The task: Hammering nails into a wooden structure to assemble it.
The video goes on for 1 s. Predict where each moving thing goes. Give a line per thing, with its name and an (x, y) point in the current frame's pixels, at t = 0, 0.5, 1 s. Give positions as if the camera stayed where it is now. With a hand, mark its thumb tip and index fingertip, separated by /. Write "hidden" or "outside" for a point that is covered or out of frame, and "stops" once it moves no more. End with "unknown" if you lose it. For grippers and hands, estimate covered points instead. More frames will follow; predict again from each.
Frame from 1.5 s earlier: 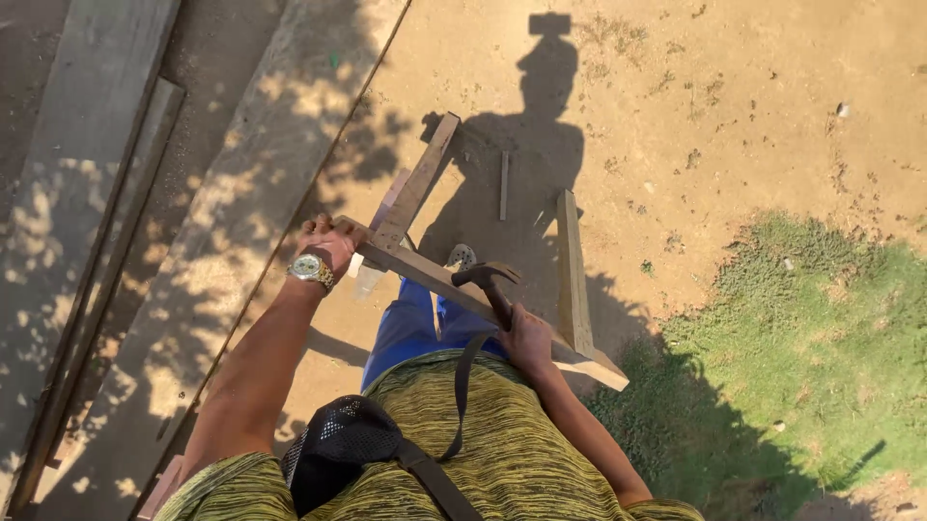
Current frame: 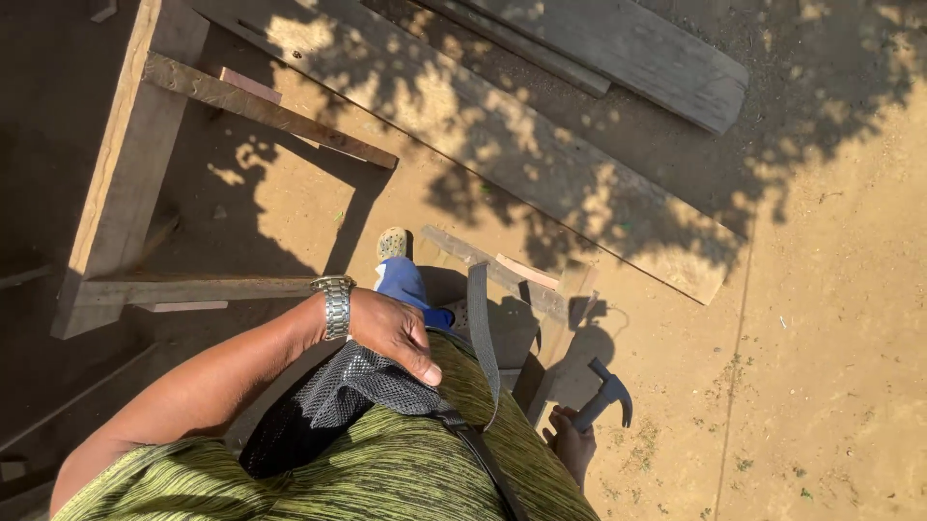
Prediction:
claw hammer: (601, 399) (600, 320) (522, 302)
left hand: (433, 380)/(382, 356) (232, 261)/(189, 259) (143, 299)/(168, 300)
right hand: (559, 414)/(562, 412) (564, 306)/(574, 310) (496, 281)/(504, 286)

